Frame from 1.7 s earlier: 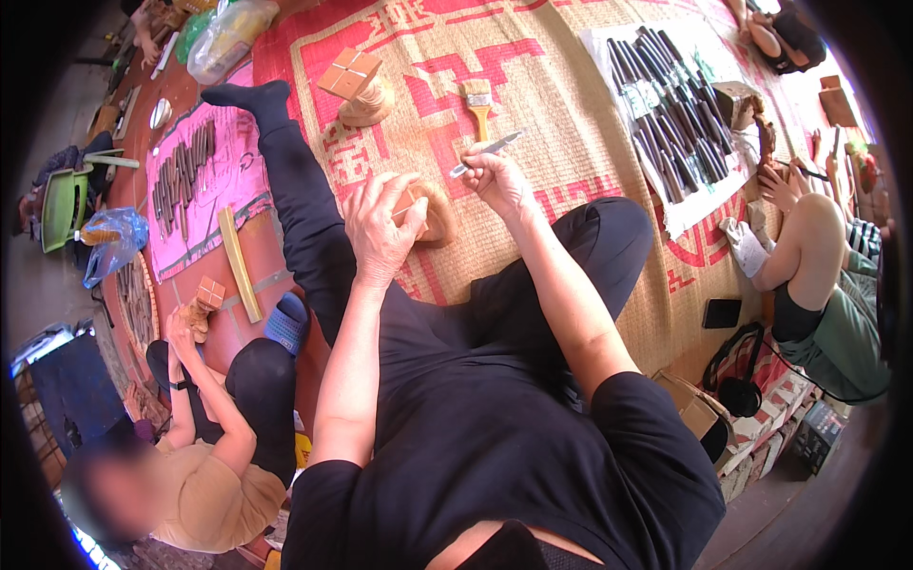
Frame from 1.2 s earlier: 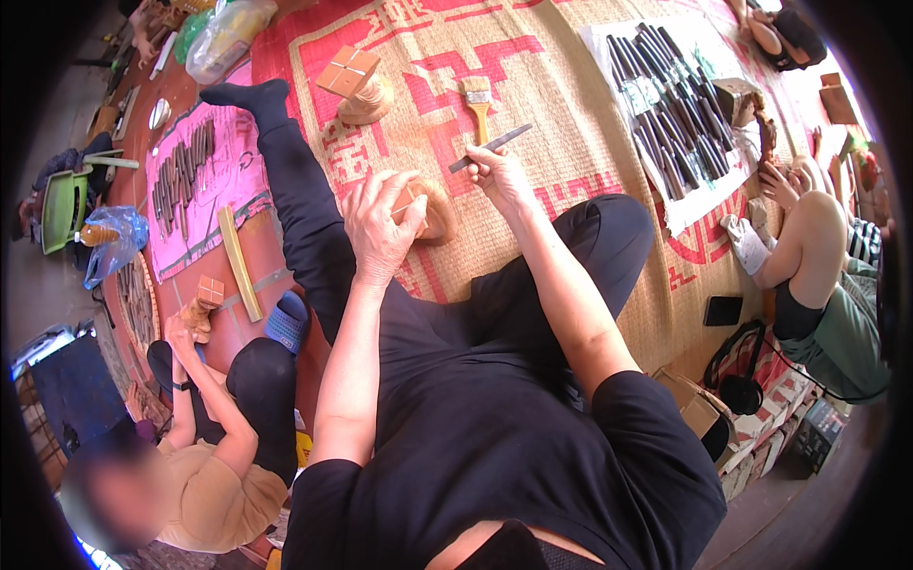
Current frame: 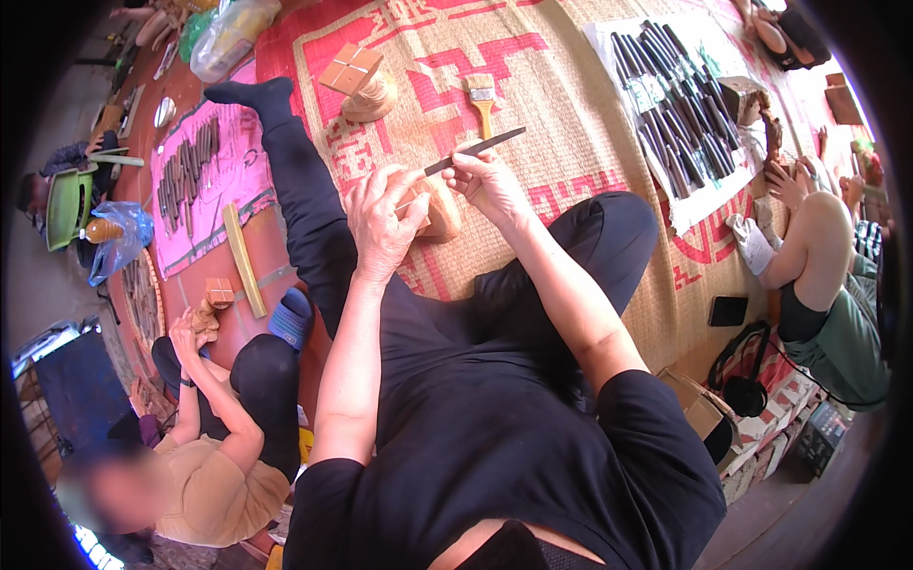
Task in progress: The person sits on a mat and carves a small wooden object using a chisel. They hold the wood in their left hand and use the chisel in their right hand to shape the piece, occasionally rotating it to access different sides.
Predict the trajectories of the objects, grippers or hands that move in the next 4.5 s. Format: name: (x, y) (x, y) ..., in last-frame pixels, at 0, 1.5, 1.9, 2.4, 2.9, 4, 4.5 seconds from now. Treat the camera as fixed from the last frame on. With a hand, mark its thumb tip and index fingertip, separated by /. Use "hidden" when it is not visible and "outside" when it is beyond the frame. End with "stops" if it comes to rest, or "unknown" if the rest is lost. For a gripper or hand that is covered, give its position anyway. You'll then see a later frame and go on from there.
flat dark metal chisel: (475, 150) (484, 144) (480, 146) (500, 143) (487, 153) (472, 156) (488, 160)
carved wooden figurine with square base: (427, 212) (427, 212) (427, 212) (427, 212) (412, 210) stops
left hand: (424, 198)/(417, 175) (445, 184)/(433, 178) (438, 180)/(429, 181) (408, 185)/(400, 183) (388, 200)/(382, 176) (384, 208)/(365, 190) (381, 210)/(363, 192)
right hand: (460, 156)/(459, 151) (465, 155)/(468, 153) (459, 159)/(459, 158) (474, 147)/(476, 150) (459, 171)/(467, 166) (443, 187)/(448, 183) (454, 176)/(459, 175)

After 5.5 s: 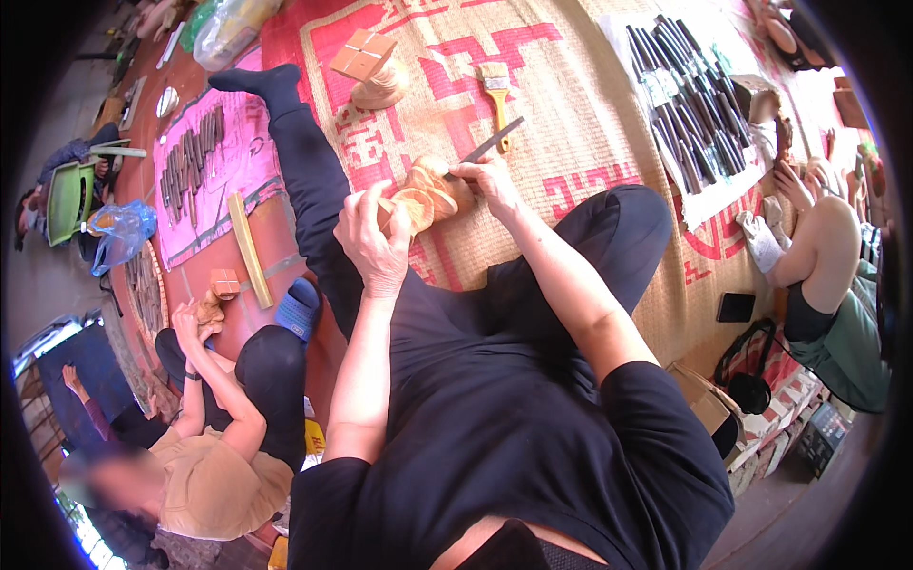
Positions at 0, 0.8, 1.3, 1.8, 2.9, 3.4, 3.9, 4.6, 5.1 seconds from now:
flat dark metal chisel: (486, 147) (506, 138) (501, 135) (486, 139) (488, 132) (508, 122) (495, 124) (497, 127) (494, 136)
carved wooden figurine with square base: (424, 199) (430, 200) (434, 200) (437, 201) (445, 204) (454, 201) stops
left hand: (400, 206)/(387, 186) (416, 216)/(405, 190) (419, 217)/(413, 191) (425, 214)/(421, 187) (442, 216)/(440, 190) (447, 220)/(447, 195) (439, 221)/(443, 193) (437, 215)/(440, 186) (432, 209)/(433, 179)
right hand: (457, 165)/(460, 164) (466, 154)/(470, 155) (465, 153)/(470, 152) (457, 161)/(460, 156) (463, 153)/(465, 152) (476, 149)/(480, 150) (466, 152)/(470, 151) (469, 151)/(476, 151) (463, 158)/(469, 159)

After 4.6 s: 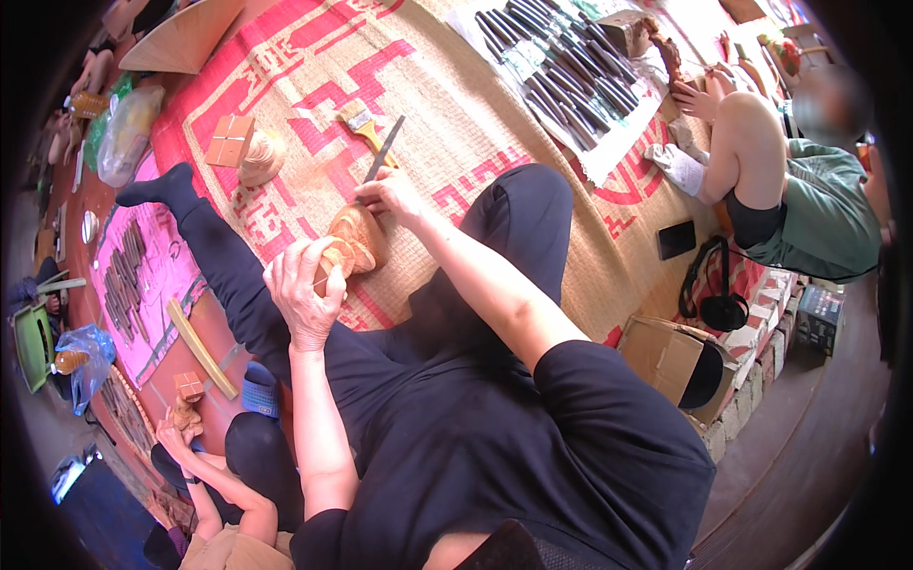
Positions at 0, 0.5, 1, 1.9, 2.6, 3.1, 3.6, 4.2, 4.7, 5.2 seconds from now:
flat dark metal chisel: (378, 160) (378, 169) (397, 164) (386, 185) (387, 181) (383, 186) (393, 175) (376, 179) (400, 162) (430, 138)
carved wooden figurine with square base: (347, 248) (346, 248) (343, 247) (345, 244) (336, 247) (334, 246) (327, 242) (318, 242) (325, 238) (313, 241)
left hand: (336, 268)/(329, 241) (330, 263)/(321, 236) (325, 262)/(313, 237) (317, 255)/(306, 230) (309, 255)/(299, 230) (310, 249)/(299, 226) (286, 250)/(274, 232) (272, 244)/(263, 230) (271, 242)/(263, 229) (258, 249)/(253, 238)
right hand: (358, 192)/(365, 189) (355, 200)/(362, 199) (365, 192)/(370, 192) (359, 215)/(363, 214) (362, 215)/(366, 216) (363, 221)/(366, 218) (365, 210)/(370, 211) (356, 217)/(361, 217) (373, 199)/(377, 201) (400, 155)/(403, 157)

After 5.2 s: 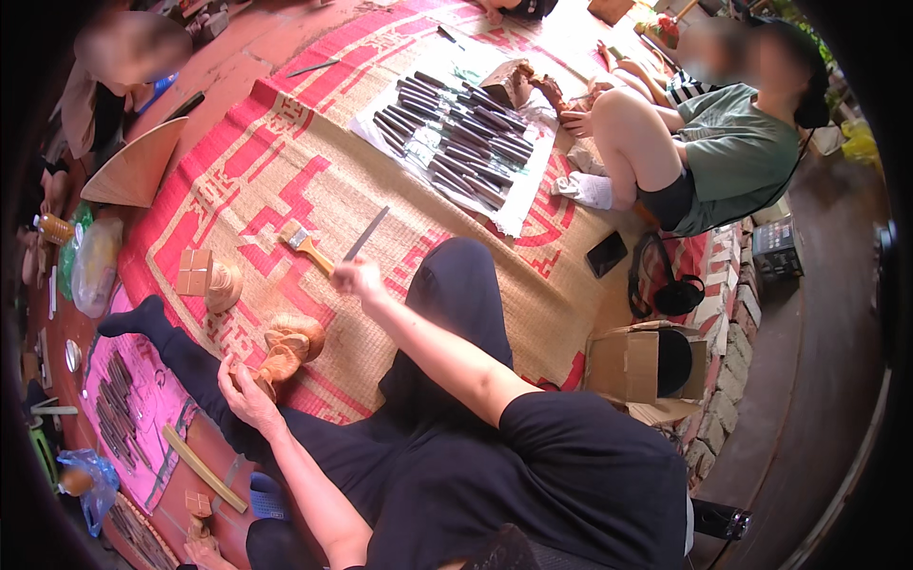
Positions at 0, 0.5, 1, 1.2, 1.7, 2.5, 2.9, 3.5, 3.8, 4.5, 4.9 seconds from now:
flat dark metal chisel: (362, 241) (476, 138) (361, 246) (371, 247) (362, 249) (372, 258) (368, 264) (366, 262) (376, 260) (354, 290) (352, 294)
carved wooden figurine with square base: (284, 352) (294, 347) (304, 334) (305, 332) (301, 326) (302, 326) (305, 326) (305, 330) (300, 329) (280, 344) (281, 343)
left hand: (238, 365)/(232, 357) (246, 351)/(238, 343) (300, 335)/(252, 307) (298, 333)/(253, 301) (295, 318)/(261, 302) (298, 316)/(263, 303) (298, 316)/(264, 305) (298, 320)/(267, 307) (299, 316)/(266, 305) (255, 350)/(233, 337) (259, 349)/(236, 339)
right hand: (341, 261)/(343, 263) (467, 148)/(462, 151) (342, 289)/(348, 281) (343, 284)/(347, 277) (338, 276)/(339, 277) (344, 273)/(343, 276) (343, 272)/(341, 283) (352, 260)/(349, 266) (355, 262)/(354, 267) (336, 291)/(333, 296) (336, 304)/(336, 301)

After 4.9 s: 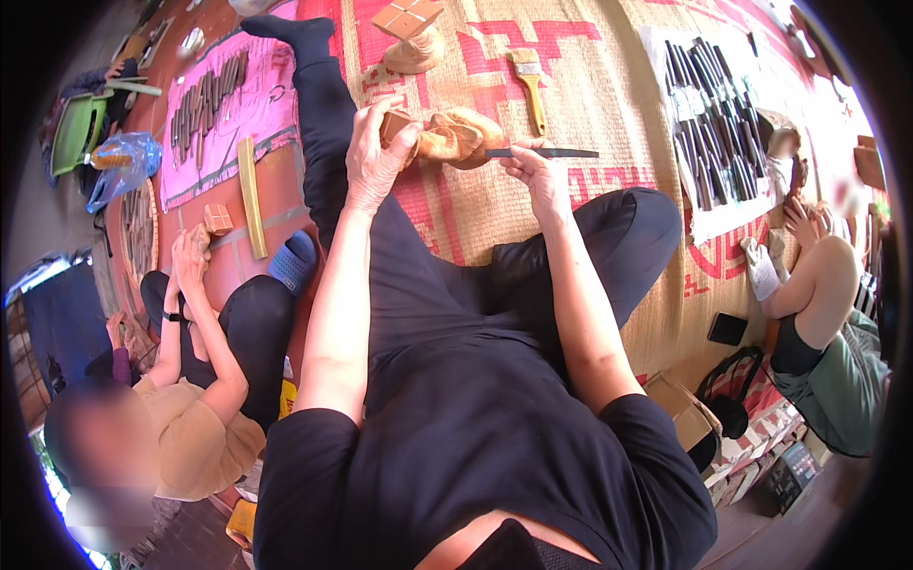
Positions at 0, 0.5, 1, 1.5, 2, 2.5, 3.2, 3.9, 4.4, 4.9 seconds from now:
flat dark metal chisel: (541, 152) (557, 150) (548, 145) (559, 142) (537, 134) (559, 134) (557, 133) (543, 137) (563, 141) (532, 142)
carved wooden figurine with square base: (445, 138) (458, 142) (457, 142) (466, 144) (461, 143) (465, 148) (457, 152) stops
left hand: (419, 126)/(398, 102) (453, 143)/(427, 110) (451, 143)/(426, 110) (464, 156)/(445, 117) (458, 157)/(439, 116) (462, 168)/(445, 124) (466, 167)/(450, 124) (462, 164)/(437, 125) (461, 161)/(440, 120) (448, 156)/(428, 118)
right hand: (519, 147)/(519, 145) (533, 143)/(538, 141) (528, 141)/(531, 140) (534, 135)/(536, 133) (522, 133)/(527, 134) (533, 131)/(539, 133) (534, 130)/(545, 132) (529, 139)/(535, 139) (539, 138)/(548, 139) (529, 144)/(530, 147)

